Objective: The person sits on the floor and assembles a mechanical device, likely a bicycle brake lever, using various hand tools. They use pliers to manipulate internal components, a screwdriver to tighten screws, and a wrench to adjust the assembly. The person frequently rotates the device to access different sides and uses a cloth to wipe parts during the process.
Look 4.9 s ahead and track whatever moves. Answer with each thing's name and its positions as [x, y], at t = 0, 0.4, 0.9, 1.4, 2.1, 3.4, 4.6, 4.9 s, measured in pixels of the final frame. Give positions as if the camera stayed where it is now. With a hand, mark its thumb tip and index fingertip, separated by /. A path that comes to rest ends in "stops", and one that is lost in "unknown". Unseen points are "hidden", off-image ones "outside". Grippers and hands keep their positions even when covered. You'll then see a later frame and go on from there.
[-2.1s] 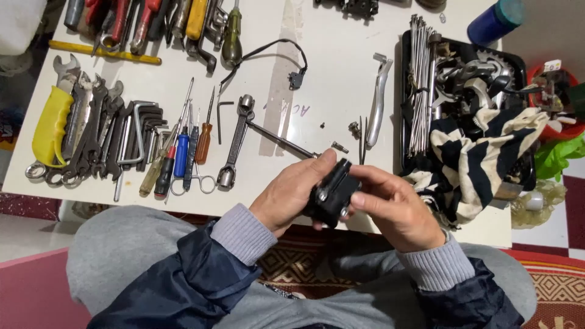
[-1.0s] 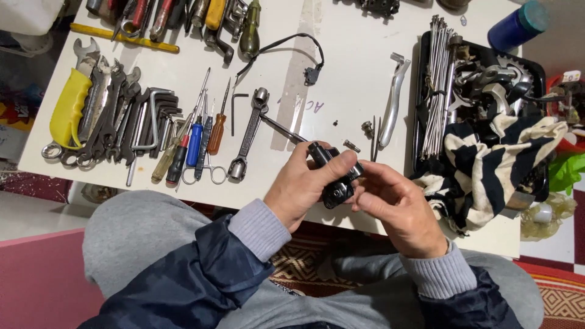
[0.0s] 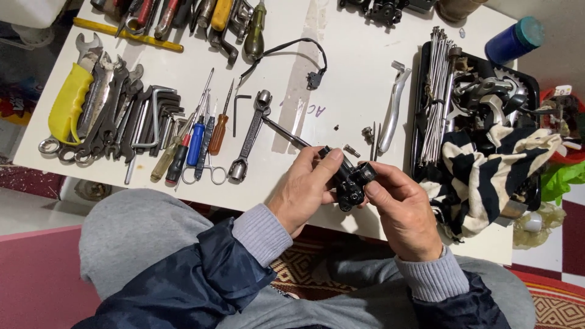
black brake master cylinder housing: [348, 181] [349, 180] [354, 183] [355, 203] [359, 190] [336, 149] [331, 156] [336, 159]
silver brake lever: [393, 105] [393, 105] [393, 105] [393, 105] [393, 105] [416, 92] [404, 167] [396, 163]
left hand: [340, 149]/[336, 153] [342, 145]/[333, 155] [348, 156]/[332, 165] [356, 199]/[339, 184] [354, 194]/[347, 186] [331, 155]/[327, 153] [335, 169]/[323, 151] [344, 181]/[328, 143]
right hand: [369, 184]/[364, 164] [371, 179]/[361, 162] [375, 175]/[361, 167] [368, 186]/[355, 184] [409, 133]/[408, 127] [409, 108]/[425, 93] [397, 201]/[400, 180] [386, 195]/[387, 174]

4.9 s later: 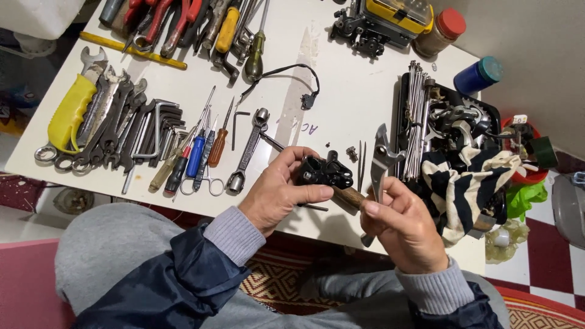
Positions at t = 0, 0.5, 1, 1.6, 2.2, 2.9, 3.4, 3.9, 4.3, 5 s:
black brake master cylinder housing: [325, 173] [331, 180] [329, 183] [326, 179] [329, 182] stops
silver brake lever: [378, 178] [373, 172] [369, 172] [381, 186] [385, 185] [384, 190] [385, 191] [379, 196] [375, 198] [372, 199]
left hand: [334, 193]/[317, 158] [336, 203]/[321, 163] [336, 211]/[335, 158] [334, 208]/[331, 152] [335, 211]/[332, 166] [334, 214]/[336, 168] [335, 214]/[336, 170] [335, 214]/[336, 171] [334, 210]/[337, 170] [333, 209]/[335, 165]
right hand: [370, 207]/[370, 188] [354, 196]/[355, 175] [354, 201]/[352, 183] [395, 188]/[371, 195] [395, 197]/[389, 183] [397, 203]/[394, 188] [395, 206]/[396, 191] [390, 212]/[389, 199] [386, 215]/[385, 201] [386, 215]/[383, 203]

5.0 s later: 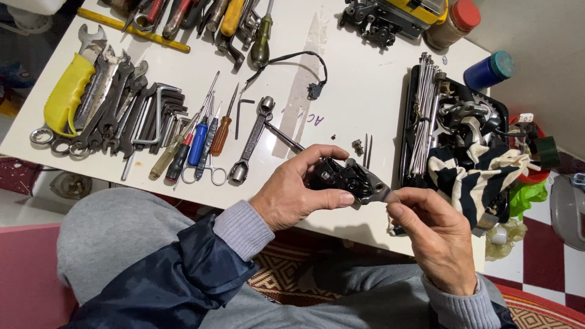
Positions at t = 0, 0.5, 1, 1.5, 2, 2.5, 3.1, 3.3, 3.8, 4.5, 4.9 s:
black brake master cylinder housing: [339, 177] [337, 176] [337, 177] [338, 177] [337, 176] [337, 177] [336, 173] [338, 176] [345, 184] [336, 217] [328, 184]
silver brake lever: [384, 193] [389, 191] [389, 191] [387, 191] [381, 196] [380, 198] [393, 202] [392, 198] [394, 185] [358, 242] [390, 211]
left hand: [344, 202]/[347, 157] [345, 197]/[347, 157] [346, 196]/[346, 159] [345, 195]/[346, 161] [345, 199]/[346, 160] [342, 200]/[347, 158] [342, 194]/[343, 149] [343, 204]/[343, 142] [349, 217]/[356, 152] [350, 185]/[344, 219] [332, 175]/[337, 169]
right hand: [396, 210]/[393, 197] [403, 206]/[392, 196] [402, 203]/[392, 194] [395, 205]/[390, 199] [388, 214]/[384, 207] [386, 214]/[384, 207] [399, 205]/[388, 195] [375, 206]/[390, 216] [370, 208]/[372, 182] [385, 239]/[355, 215] [386, 242]/[383, 197]

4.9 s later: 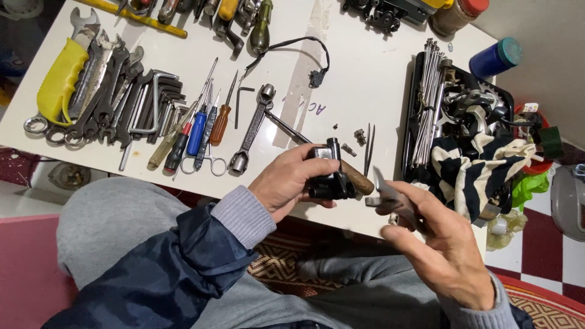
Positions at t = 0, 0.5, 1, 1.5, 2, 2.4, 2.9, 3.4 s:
black brake master cylinder housing: [329, 175] [328, 165] [327, 159] [325, 160] [322, 161] [326, 156] [334, 159] [333, 166]
silver brake lever: [392, 202] [380, 197] [364, 202] [357, 202] [351, 222] [347, 206] [350, 212] [345, 218]
left hand: [333, 166]/[338, 159] [334, 168]/[333, 139] [332, 178]/[333, 136] [344, 190]/[334, 140] [341, 178]/[340, 143] [340, 162]/[346, 147] [339, 166]/[343, 151] [318, 148]/[338, 157]
right hand: [388, 234]/[385, 188] [386, 224]/[381, 199] [363, 226]/[362, 202] [354, 224]/[357, 197] [346, 228]/[346, 193] [339, 223]/[347, 203] [343, 226]/[345, 206] [336, 232]/[337, 207]

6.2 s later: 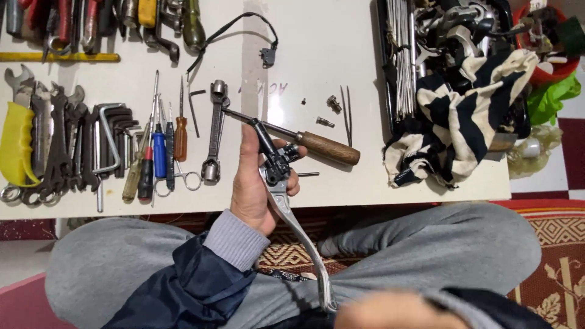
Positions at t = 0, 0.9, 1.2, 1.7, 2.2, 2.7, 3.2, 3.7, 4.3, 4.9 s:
black brake master cylinder housing: [276, 158] [269, 150] [269, 154] [271, 156] [272, 156] [269, 153] [259, 151] [255, 146] [257, 146] [265, 137]
silver brake lever: [299, 233] [289, 227] [290, 229] [291, 233] [296, 234] [297, 233] [298, 227] [300, 224] [292, 186] [309, 198]
small metal pivot bolt: [324, 122] [319, 116] [308, 129] [275, 164] [271, 170] [302, 174] [318, 196] hidden hidden hidden
left hand: [237, 131]/[278, 146] [232, 120]/[269, 143] [235, 122]/[270, 144] [238, 129]/[279, 148] [242, 132]/[284, 139] [236, 131]/[281, 131] [247, 129]/[278, 142] [256, 132]/[276, 149] [269, 134]/[275, 151] [269, 134]/[280, 129]

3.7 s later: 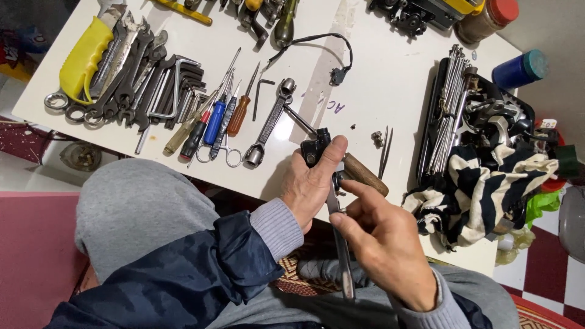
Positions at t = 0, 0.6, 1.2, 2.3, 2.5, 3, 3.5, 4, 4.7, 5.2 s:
black brake master cylinder housing: [320, 154] [322, 155] [336, 150] [333, 141] [332, 140] [328, 140] [333, 142] stops
silver brake lever: [340, 239] [343, 202] [354, 218] [334, 213] [336, 214] [335, 212] [331, 217] [328, 216] stops
left hand: [340, 143]/[329, 163] [349, 149]/[328, 165] [352, 149]/[345, 147] [346, 137]/[326, 145] [348, 139]/[323, 145] [341, 145]/[326, 144] [351, 141]/[325, 144] [345, 140]/[324, 141] [342, 145]/[326, 142] [350, 138]/[321, 145]
right hand: [338, 220]/[343, 183] [338, 205]/[347, 183] [361, 188]/[361, 176] [350, 175]/[345, 168] [350, 174]/[349, 164] [345, 194]/[342, 195] [342, 194]/[340, 197] [343, 197]/[341, 194] [355, 185]/[359, 164] [339, 180]/[344, 166]

